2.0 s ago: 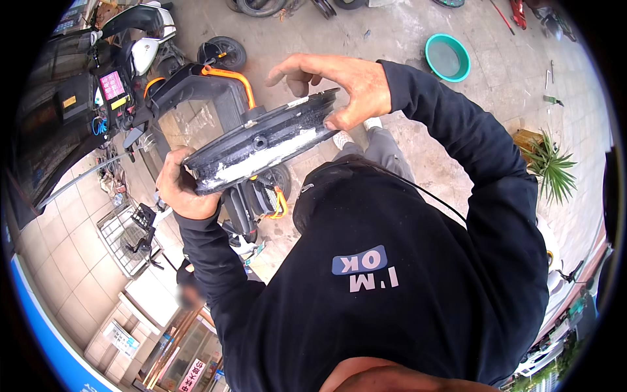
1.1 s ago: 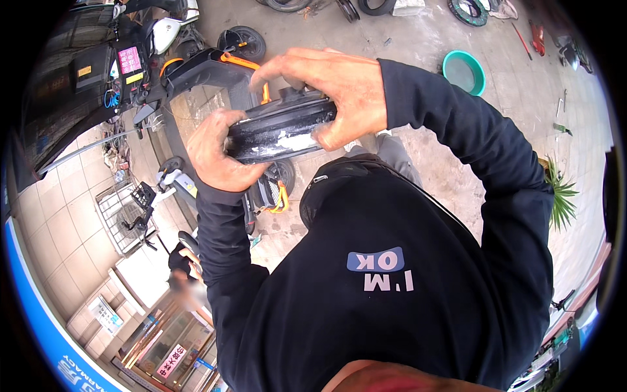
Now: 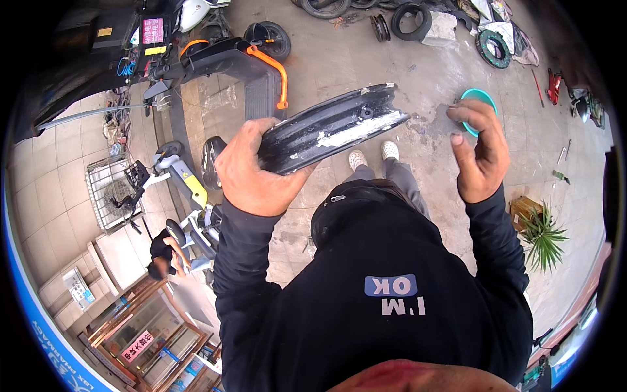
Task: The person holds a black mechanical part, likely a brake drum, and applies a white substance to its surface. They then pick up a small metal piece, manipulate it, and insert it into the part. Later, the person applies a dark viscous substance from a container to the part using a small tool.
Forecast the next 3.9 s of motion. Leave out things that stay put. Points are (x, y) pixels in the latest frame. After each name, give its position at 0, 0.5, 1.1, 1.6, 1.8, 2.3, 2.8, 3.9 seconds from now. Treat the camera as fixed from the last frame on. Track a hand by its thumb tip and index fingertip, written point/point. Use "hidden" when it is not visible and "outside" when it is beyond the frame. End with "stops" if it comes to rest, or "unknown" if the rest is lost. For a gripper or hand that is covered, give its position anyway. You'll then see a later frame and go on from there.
black wheel rim with white patches: (331, 128) (309, 130) (345, 140) (395, 134) (400, 83) (449, 65) (460, 58) (420, 26)
left hand: (310, 156)/(278, 125) (264, 156)/(214, 130) (283, 222)/(213, 155) (353, 211)/(379, 123) (311, 151)/(295, 101) (431, 119)/(443, 64) (451, 106)/(479, 83) (367, 13)/outside
right hand: (454, 136)/(456, 114) (403, 156)/(400, 129) (424, 123)/(422, 77) (423, 133)/(449, 88) (464, 118)/(490, 73) (451, 94)/(487, 69) (471, 79)/(495, 49) (451, 53)/(470, 47)

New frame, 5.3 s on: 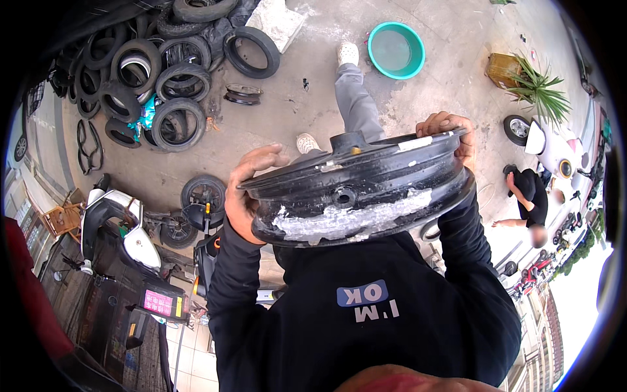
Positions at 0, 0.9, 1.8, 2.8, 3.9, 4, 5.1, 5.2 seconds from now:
black wheel rim with white patches: (359, 190) (311, 85) (302, 90) (263, 144) hidden hidden (290, 151) (290, 151)
small white stick with yellow band: hidden hidden hidden (314, 118) (308, 150) stops
left hand: (291, 200)/(258, 155) (315, 88)/(295, 92) (287, 99)/(290, 112) (255, 146)/(254, 149) (301, 151)/(300, 147) (302, 152)/(302, 148) (308, 153)/(307, 150) (308, 153)/(307, 150)
right hand: (433, 161)/(441, 126) (362, 6)/(366, 5) (360, 17)/(364, 17) (317, 123)/(314, 119) (311, 153)/(308, 147) (310, 153)/(307, 148) (316, 149)/(315, 148) (316, 149)/(315, 149)

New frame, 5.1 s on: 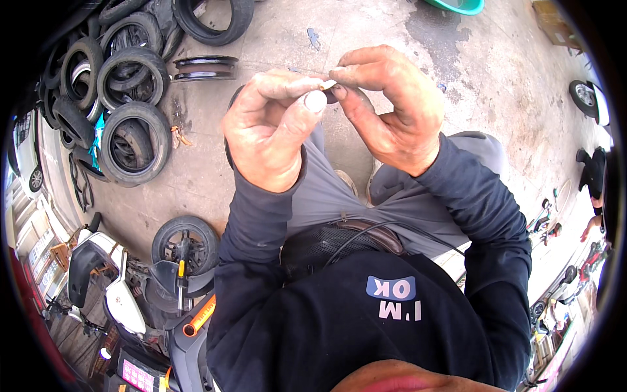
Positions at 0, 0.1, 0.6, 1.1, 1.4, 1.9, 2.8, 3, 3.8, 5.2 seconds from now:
small white stick with yellow band: (327, 85) (327, 86) (322, 89) (319, 82) (332, 62) (360, 67) (369, 52) (379, 72) (370, 82) (349, 65)
left hand: (317, 103)/(309, 90) (316, 103)/(307, 90) (306, 99)/(305, 87) (304, 91)/(309, 77) (310, 80)/(305, 63) (349, 87)/(343, 81) (360, 78)/(349, 57) (361, 81)/(354, 62) (357, 86)/(358, 72) (346, 77)/(339, 64)
right hand: (345, 93)/(341, 76) (345, 93)/(342, 77) (335, 100)/(336, 82) (332, 97)/(326, 83) (344, 72)/(336, 62) (362, 79)/(356, 64) (392, 42)/(377, 53) (387, 46)/(374, 65) (373, 58)/(353, 68) (365, 80)/(361, 63)

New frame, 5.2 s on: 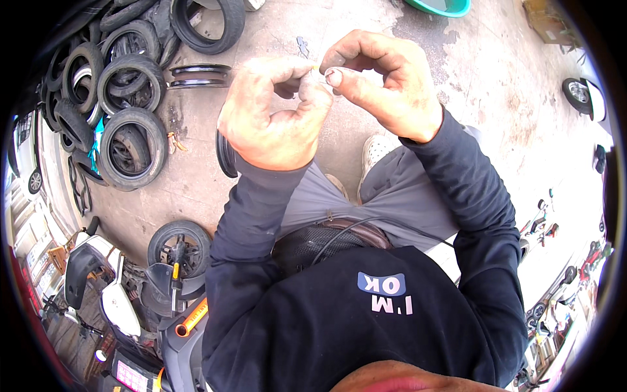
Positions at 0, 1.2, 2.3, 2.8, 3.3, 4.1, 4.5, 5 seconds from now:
small white stick with yellow band: (316, 68) (322, 65) (328, 77) (326, 86) (338, 97) (302, 70) (300, 61) (309, 65)
left hand: (315, 79)/(305, 67) (314, 70)/(311, 58) (318, 82)/(311, 69) (301, 86)/(293, 63) (321, 107)/(326, 92) (284, 67)/(283, 63) (279, 62)/(281, 57) (289, 68)/(286, 62)
right hand: (332, 81)/(330, 65) (326, 77)/(328, 64) (336, 81)/(331, 76) (347, 83)/(340, 88) (339, 98)/(352, 101) (310, 81)/(305, 54) (314, 68)/(309, 45) (326, 54)/(308, 47)

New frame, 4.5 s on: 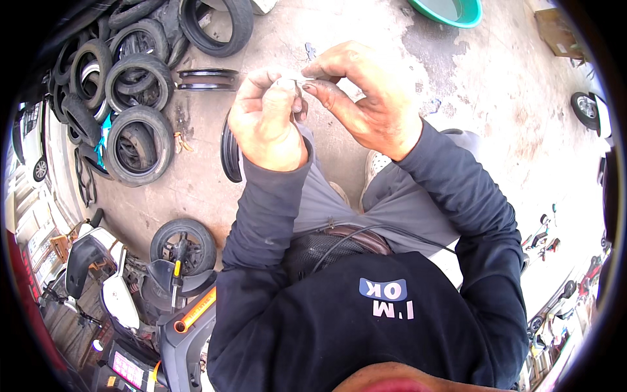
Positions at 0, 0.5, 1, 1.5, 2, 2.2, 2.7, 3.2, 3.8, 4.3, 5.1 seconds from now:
black wheel rim with white patches: (230, 150) (230, 150) (230, 150) (212, 134) (205, 132) (208, 129) (208, 133) (197, 140) stops
small white stick with yellow band: (302, 80) (311, 84) (322, 44) (315, 43) hidden hidden hidden hidden hidden hidden hidden
left hand: (281, 80)/(284, 74) (291, 86)/(288, 80) (202, 199)/(199, 200) (245, 156)/(228, 152) (244, 156)/(228, 150) (245, 155)/(229, 150) (244, 157)/(228, 151) (246, 149)/(229, 145) (246, 150)/(229, 146) (246, 152)/(229, 146) (245, 156)/(229, 147)
right hand: (315, 89)/(311, 64) (328, 75)/(310, 65) (329, 45)/(325, 42) (317, 41)/(316, 38) (319, 46)/(317, 45) (319, 40)/(317, 38) (318, 45)/(314, 44) (319, 51)/(318, 47) (319, 44)/(320, 41) (319, 39)/(318, 38) (317, 39)/(316, 37)

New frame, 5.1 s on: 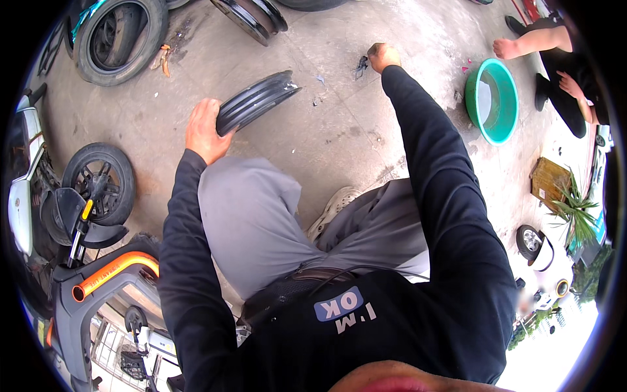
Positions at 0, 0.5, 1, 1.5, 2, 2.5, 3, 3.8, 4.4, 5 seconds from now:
black wheel rim with white patches: (257, 102) (263, 102) (259, 95) (265, 117) (280, 139) (270, 125) (273, 125) (279, 132) (276, 130) (281, 128)
small white stick with yellow band: hidden (373, 50) (388, 52) (406, 32) (368, 33) (284, 149) (295, 139) (308, 146) (287, 148) (294, 145)
left hand: (230, 125)/(221, 105) (235, 120)/(227, 97) (226, 121)/(203, 89) (207, 146)/(174, 130) (230, 149)/(201, 136) (244, 140)/(223, 117) (243, 141)/(227, 114) (245, 141)/(233, 118) (250, 140)/(239, 116) (255, 137)/(243, 113)
right hand: (368, 56)/(368, 54) (379, 51)/(376, 50) (411, 57)/(402, 44) (424, 56)/(426, 40) (375, 64)/(390, 43) (321, 153)/(302, 141) (330, 149)/(314, 135) (334, 162)/(320, 145) (323, 155)/(306, 145) (321, 157)/(313, 143)

